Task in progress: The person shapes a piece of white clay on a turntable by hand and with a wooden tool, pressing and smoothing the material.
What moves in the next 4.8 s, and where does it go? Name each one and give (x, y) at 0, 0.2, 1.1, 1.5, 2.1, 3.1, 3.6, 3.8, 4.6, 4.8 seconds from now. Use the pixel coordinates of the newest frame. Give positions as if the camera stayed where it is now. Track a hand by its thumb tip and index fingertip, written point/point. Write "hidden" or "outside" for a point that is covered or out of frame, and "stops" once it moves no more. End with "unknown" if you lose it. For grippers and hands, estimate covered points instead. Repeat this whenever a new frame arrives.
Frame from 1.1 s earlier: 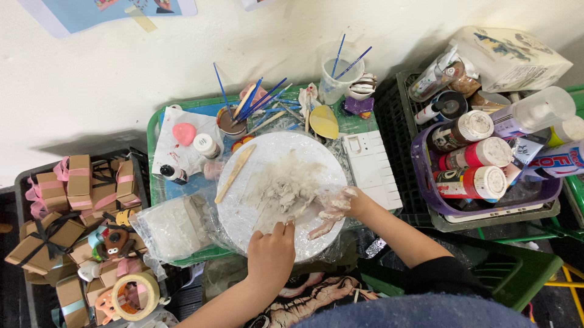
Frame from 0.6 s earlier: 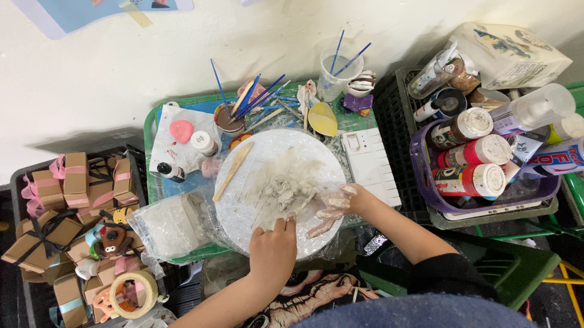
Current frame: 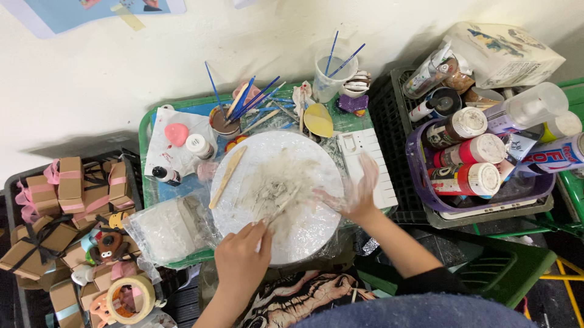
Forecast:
clay-smeared wooden sculpting tool: (278, 210) (272, 220) (319, 197) (318, 198) (320, 203) (309, 221) (226, 212) (230, 199) (242, 175) (238, 178)
left hand: (267, 232)/(264, 227) (263, 236)/(268, 236) (292, 232)/(290, 217) (296, 233)/(294, 227) (296, 242)/(294, 237) (294, 236)/(289, 255) (221, 238)/(215, 235) (230, 228)/(220, 218) (232, 196)/(224, 185) (235, 202)/(223, 188)
right hand: (321, 189)/(353, 166) (303, 207)/(311, 177) (324, 196)/(319, 189) (312, 208)/(307, 205) (325, 199)/(318, 194) (320, 207)/(314, 204) (305, 206)/(303, 182) (283, 227)/(288, 176) (288, 221)/(276, 187) (290, 217)/(278, 191)

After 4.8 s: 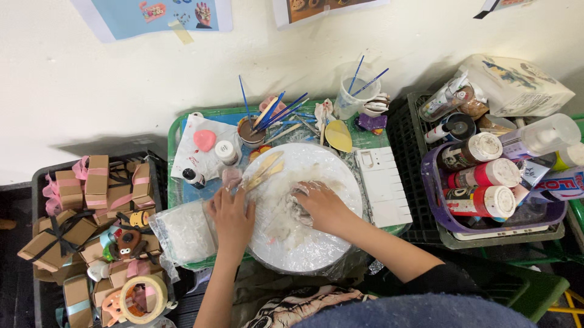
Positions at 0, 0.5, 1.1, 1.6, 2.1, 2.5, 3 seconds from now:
lump of white clay: (304, 200) (318, 197) (322, 198) (305, 200) stops
left hand: (252, 203)/(242, 188) (252, 205)/(235, 193) (254, 209)/(239, 195) (255, 210)/(231, 192) stops
right hand: (304, 221)/(294, 195) (314, 207)/(304, 183) (311, 213)/(311, 199) (311, 214)/(303, 199) (313, 224)/(309, 190) (305, 209)/(299, 188) (311, 209)/(303, 193)

